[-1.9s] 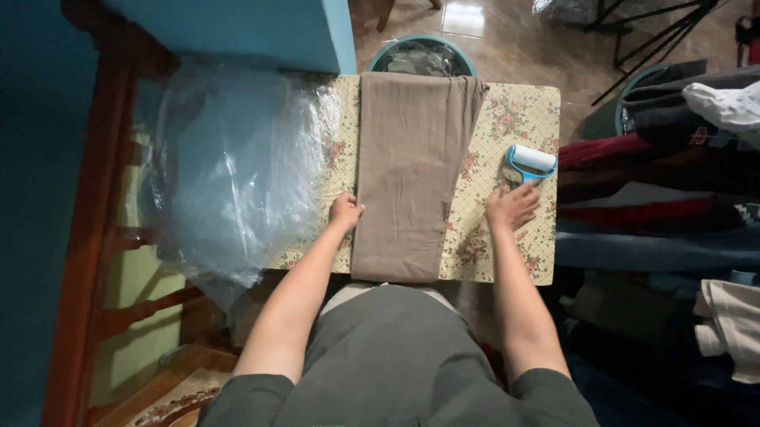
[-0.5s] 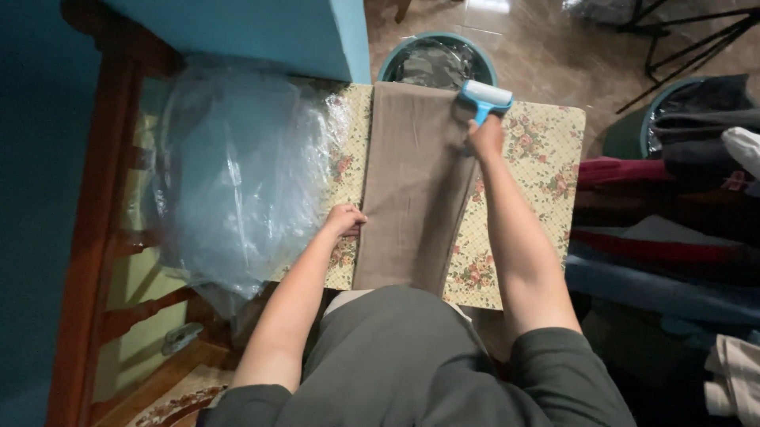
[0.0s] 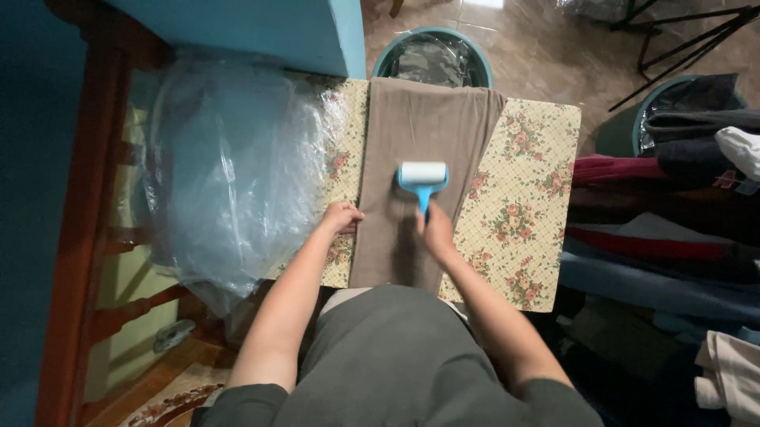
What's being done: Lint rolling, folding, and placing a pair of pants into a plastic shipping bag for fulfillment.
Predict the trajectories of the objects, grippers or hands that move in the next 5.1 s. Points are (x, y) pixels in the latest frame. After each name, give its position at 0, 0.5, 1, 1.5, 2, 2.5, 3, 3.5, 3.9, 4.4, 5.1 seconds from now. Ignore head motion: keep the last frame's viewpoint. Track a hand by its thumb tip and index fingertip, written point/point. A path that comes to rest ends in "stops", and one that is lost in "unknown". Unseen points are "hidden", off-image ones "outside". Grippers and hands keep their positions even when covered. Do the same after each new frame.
blue lint roller: (423, 187) (450, 108) (394, 170) (418, 106) (539, 196) (540, 197) (540, 197) (540, 197) (539, 198) (450, 201) (472, 102)
taupe pants: (418, 178) (418, 178) (418, 178) (418, 178) (418, 178) (417, 184) (417, 193) (414, 195) (413, 189) stops
left hand: (366, 216)/(361, 212) (365, 215)/(361, 210) (364, 217)/(360, 213) (365, 220)/(360, 216) (367, 227)/(361, 230) (371, 228)/(367, 225) (390, 214)/(382, 206) (379, 205)/(370, 194) (379, 214)/(373, 207) (374, 219)/(370, 212) (372, 220)/(368, 214)
right hand: (416, 211)/(422, 205) (438, 127)/(448, 125) (390, 192)/(396, 184) (415, 127)/(426, 120) (520, 214)/(541, 214) (440, 229)/(450, 223) (443, 218)/(458, 206) (444, 221)/(450, 224) (506, 215)/(542, 212) (442, 231)/(451, 228) (463, 123)/(474, 124)

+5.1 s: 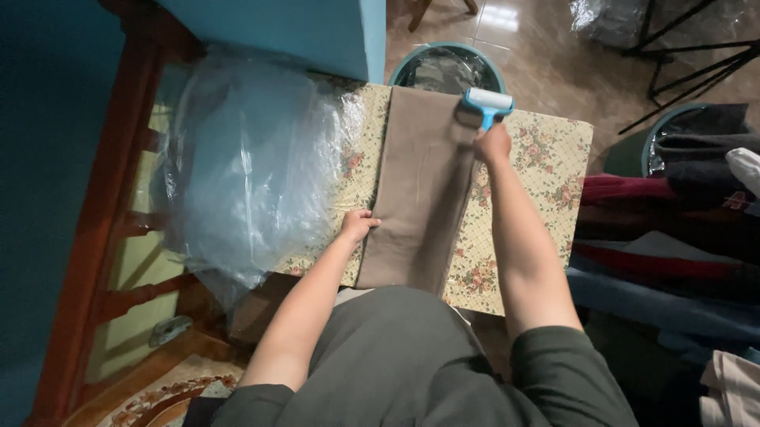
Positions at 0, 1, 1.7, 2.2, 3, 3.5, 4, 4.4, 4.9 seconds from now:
blue lint roller: (488, 111) (445, 110) (402, 152) (474, 129) (538, 205) (538, 205) (538, 205) (535, 204) (437, 231)
left hand: (382, 221)/(378, 215) (382, 221)/(377, 214) (383, 223)/(376, 216) (383, 228)/(372, 223) (385, 242)/(374, 234) (399, 240)/(385, 225) (378, 240)/(368, 222) (411, 279)/(425, 255) (412, 294)/(416, 272)
right hand: (478, 131)/(488, 133) (438, 130)/(446, 127) (401, 177)/(406, 175) (465, 154)/(473, 153) (440, 240)/(449, 239) (443, 226)/(450, 221) (454, 238)/(465, 230) (517, 226)/(528, 225) (429, 258)/(435, 254)

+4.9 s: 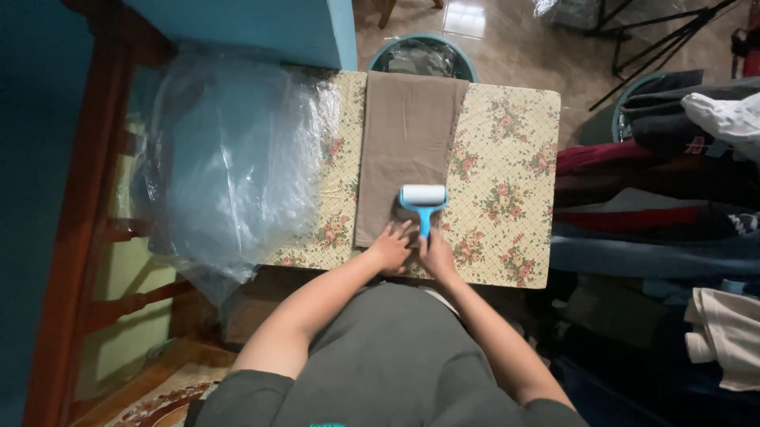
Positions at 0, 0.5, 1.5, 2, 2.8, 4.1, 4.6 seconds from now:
blue lint roller: (424, 209) (454, 107) (414, 109) (386, 216) (390, 133) (414, 241) (428, 126)
left hand: (406, 272)/(408, 251) (404, 266)/(421, 245) (398, 264)/(413, 250) (383, 265)/(382, 252) (380, 267)/(391, 247) (381, 244)/(375, 198) (389, 246)/(373, 200)
right hand: (419, 236)/(424, 232) (447, 127)/(452, 131) (407, 129)/(413, 130) (388, 237)/(394, 229) (385, 154)/(394, 148) (412, 267)/(419, 263) (422, 150)/(429, 145)

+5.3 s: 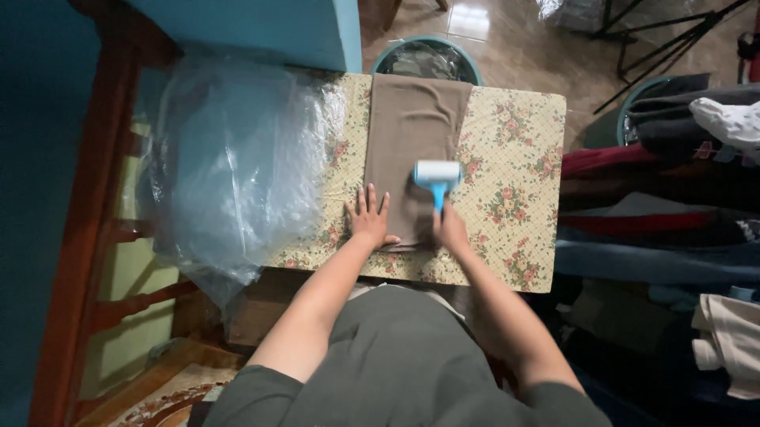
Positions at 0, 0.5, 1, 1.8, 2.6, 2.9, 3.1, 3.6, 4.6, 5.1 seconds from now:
blue lint roller: (438, 185) (481, 137) (515, 173) stops
taupe pants: (413, 163) (413, 163) (413, 163) (415, 181) stops
left hand: (398, 240)/(386, 195) (390, 256)/(384, 202) (381, 228)/(387, 212) (393, 289)/(376, 266) (369, 259)/(383, 211) (371, 260)/(384, 212) (400, 230)/(385, 209) (389, 161)/(372, 142) (364, 254)/(376, 245) (375, 254)/(381, 248)
right hand: (435, 211)/(439, 207) (470, 161)/(478, 154) (451, 235)/(431, 208) (430, 272)/(421, 262) (438, 168)/(445, 139) (427, 156)/(452, 137) (423, 173)/(437, 144) (416, 209)/(426, 183) (438, 257)/(418, 249) (444, 255)/(431, 251)

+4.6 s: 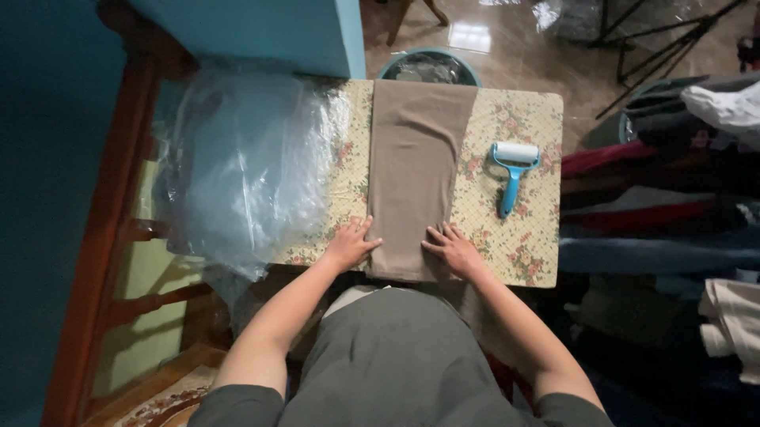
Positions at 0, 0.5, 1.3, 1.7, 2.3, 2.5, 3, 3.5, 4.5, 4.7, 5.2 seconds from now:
taupe pants: (416, 178) (417, 178) (420, 149) (417, 160) (416, 170) (418, 161) (416, 162) (417, 165) (416, 156) stops
left hand: (367, 252)/(379, 243) (379, 252)/(384, 246) (380, 155)/(383, 168) (383, 228)/(376, 222) (391, 235)/(390, 226) (398, 191)/(375, 180) (374, 223)/(365, 214) (376, 227)/(371, 226) (377, 232)/(393, 213) (371, 235)/(382, 207) (384, 240)/(376, 212)
right hand: (440, 253)/(420, 246) (446, 252)/(434, 249) (451, 170)/(455, 172) (425, 228)/(434, 226) (437, 222)/(436, 204) (453, 185)/(462, 169) (437, 223)/(445, 212) (441, 229)/(448, 218) (416, 233)/(405, 210) (417, 239)/(419, 208) (443, 219)/(453, 198)

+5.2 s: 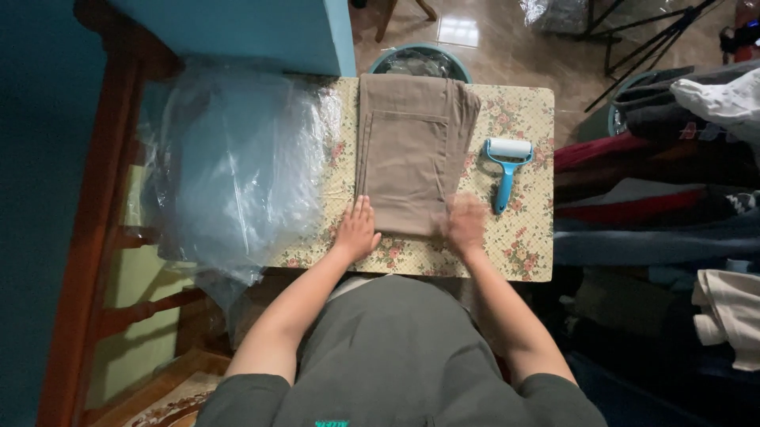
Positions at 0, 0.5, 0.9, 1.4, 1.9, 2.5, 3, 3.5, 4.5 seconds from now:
blue lint roller: (508, 165) (485, 170) (419, 200) (444, 132) (396, 190) (384, 130) (376, 226) (378, 149) (517, 180)
left hand: (380, 238)/(371, 210) (398, 261)/(410, 227) (397, 265)/(404, 238) (395, 264)/(412, 233) (394, 258)/(401, 238) (395, 267)/(412, 235) (390, 271)/(378, 256) (383, 273)/(390, 240) (375, 235)/(375, 216)
right hand: (439, 215)/(448, 194) (468, 198)/(480, 187) (416, 228)/(423, 218) (440, 153)/(448, 145) (395, 219)/(400, 210) (383, 155)/(390, 145) (379, 257)/(387, 244) (376, 172)/(381, 166) (486, 200)/(505, 188)

